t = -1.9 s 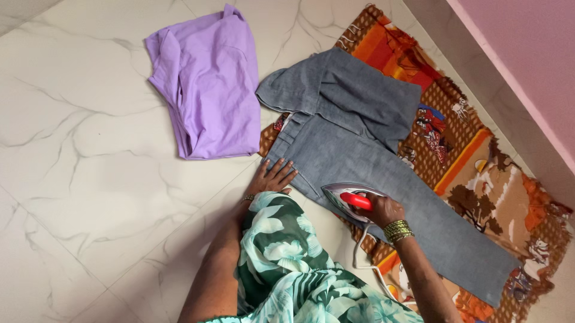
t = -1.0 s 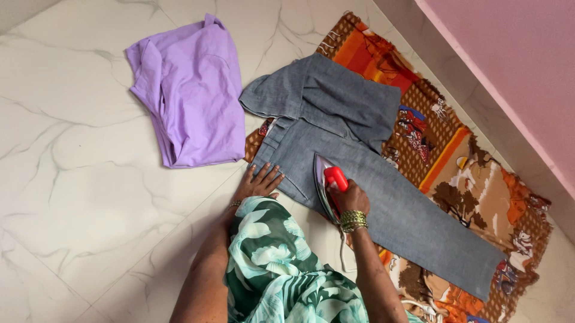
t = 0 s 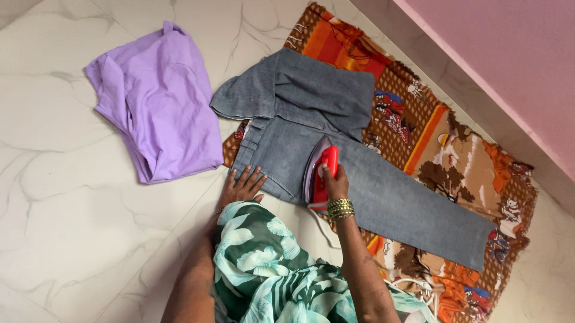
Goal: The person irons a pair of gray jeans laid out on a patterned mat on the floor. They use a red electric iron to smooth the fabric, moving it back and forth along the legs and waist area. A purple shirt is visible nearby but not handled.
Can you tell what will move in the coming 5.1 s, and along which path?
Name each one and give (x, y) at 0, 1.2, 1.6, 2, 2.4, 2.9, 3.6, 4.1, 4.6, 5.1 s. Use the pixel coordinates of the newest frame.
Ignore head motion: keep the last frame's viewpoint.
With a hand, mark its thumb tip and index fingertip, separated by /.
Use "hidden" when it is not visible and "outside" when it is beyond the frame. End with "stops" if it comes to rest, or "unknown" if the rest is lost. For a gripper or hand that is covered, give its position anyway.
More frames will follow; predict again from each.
red electric iron: (322, 174) (335, 181) (340, 179) (352, 184) (357, 190) (364, 190) (369, 195) (373, 201) (379, 204) (387, 203)
right hand: (324, 165)/(327, 168) (341, 171)/(344, 173) (348, 165)/(352, 169) (359, 172)/(361, 177) (364, 180)/(367, 185) (369, 179)/(372, 187) (375, 184)/(379, 191) (378, 191)/(381, 200) (386, 194)/(388, 202) (396, 192)/(397, 200)

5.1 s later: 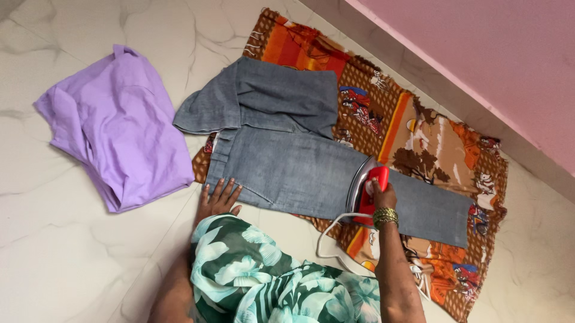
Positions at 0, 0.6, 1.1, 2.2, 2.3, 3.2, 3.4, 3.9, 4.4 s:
red electric iron: (368, 191) (379, 195) (386, 198) (400, 205) (401, 208) (409, 213) (411, 211) stops
left hand: (239, 206)/(239, 186) (239, 206)/(239, 186) (238, 205)/(238, 185) (237, 206)/(238, 186) (237, 206)/(237, 185) (235, 207)/(236, 187) (234, 208)/(235, 187) (226, 212)/(228, 191) (259, 162)/(249, 142)
right hand: (374, 178)/(377, 186) (385, 181)/(389, 191) (392, 188)/(395, 196) (406, 195)/(407, 201) (406, 198)/(409, 206) (416, 205)/(418, 211) (417, 201)/(420, 208) (418, 205)/(420, 212) (418, 205)/(434, 202)

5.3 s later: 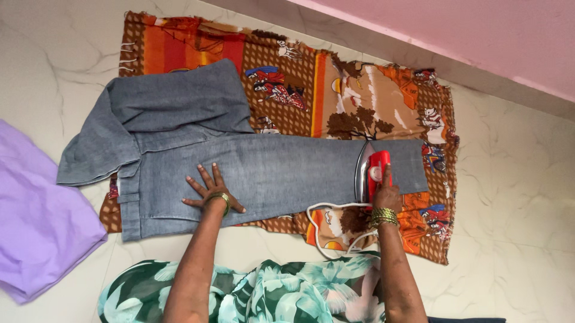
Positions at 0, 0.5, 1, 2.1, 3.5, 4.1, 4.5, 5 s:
red electric iron: (373, 176) (379, 174) (387, 175) (402, 172) (411, 174) (411, 169) (416, 174) (420, 173)
right hand: (378, 184)/(390, 164) (386, 182)/(396, 163) (390, 183)/(402, 165) (407, 182)/(418, 163) (414, 184)/(425, 166) (414, 180)/(425, 159) (417, 187)/(430, 168) (418, 182)/(432, 164)

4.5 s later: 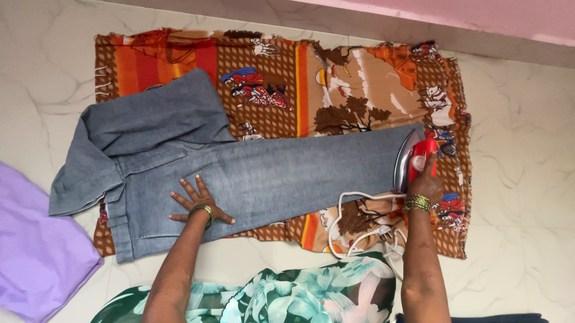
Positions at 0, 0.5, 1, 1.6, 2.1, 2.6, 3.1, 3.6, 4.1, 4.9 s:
red electric iron: (415, 162) (420, 161) (403, 178) (395, 190) (398, 188) (395, 192) (397, 185) stops
gray jeans: (217, 153) (217, 153) (217, 153) (217, 153) (204, 159) (246, 155) (257, 144) (257, 144) (253, 151) (250, 154)
left hand: (235, 219)/(197, 176) (232, 219)/(194, 175) (231, 219)/(193, 176) (127, 155)/(81, 164) (35, 58)/(25, 57) (425, 5)/outside (334, 172)/(330, 149) (230, 161)/(209, 143) (233, 165)/(214, 146) (235, 170)/(226, 150)
right hand: (424, 174)/(436, 153) (425, 169)/(439, 147) (407, 183)/(421, 163) (399, 192)/(418, 173) (403, 193)/(418, 173) (401, 206)/(408, 183) (401, 199)/(407, 177) (388, 130)/(386, 127) (379, 88)/(374, 85) (377, 115)/(379, 118)

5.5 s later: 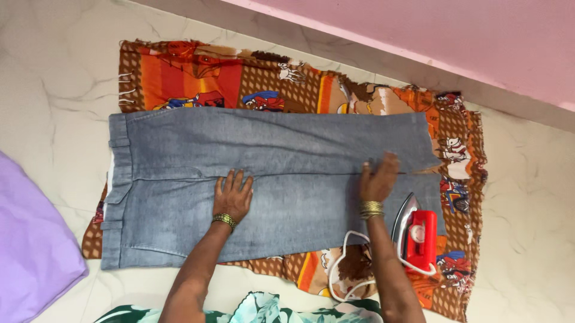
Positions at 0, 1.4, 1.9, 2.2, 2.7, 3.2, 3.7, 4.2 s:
red electric iron: (416, 235) (414, 231) (366, 155) (343, 144) (346, 145) (351, 142) (357, 143) (369, 143)
left hand: (251, 191)/(250, 176) (309, 190)/(312, 167) (300, 202)/(294, 172) (302, 203)/(296, 176) stops
right hand: (365, 166)/(388, 155) (419, 237)/(440, 221) (371, 157)/(384, 136) (345, 143)/(351, 123) (351, 144)/(358, 123) (356, 142)/(364, 122) (361, 144)/(371, 124) (373, 143)/(384, 124)

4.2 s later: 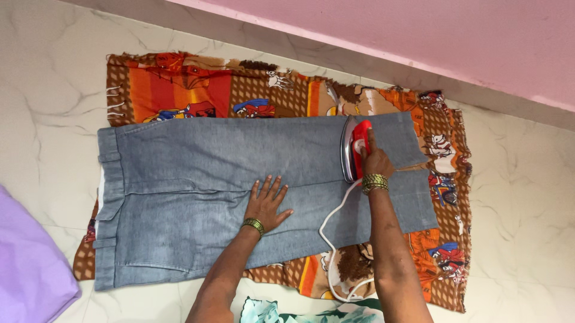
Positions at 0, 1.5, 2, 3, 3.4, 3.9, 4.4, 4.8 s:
red electric iron: (358, 149) (382, 148) (391, 147) (397, 148) (397, 148) (398, 147) (402, 146) (407, 141)
right hand: (361, 149)/(371, 129) (387, 149)/(398, 130) (395, 147)/(406, 128) (404, 159)/(417, 138) (408, 154)/(417, 135) (408, 155)/(415, 139) (414, 156)/(421, 137) (412, 148)/(426, 135)

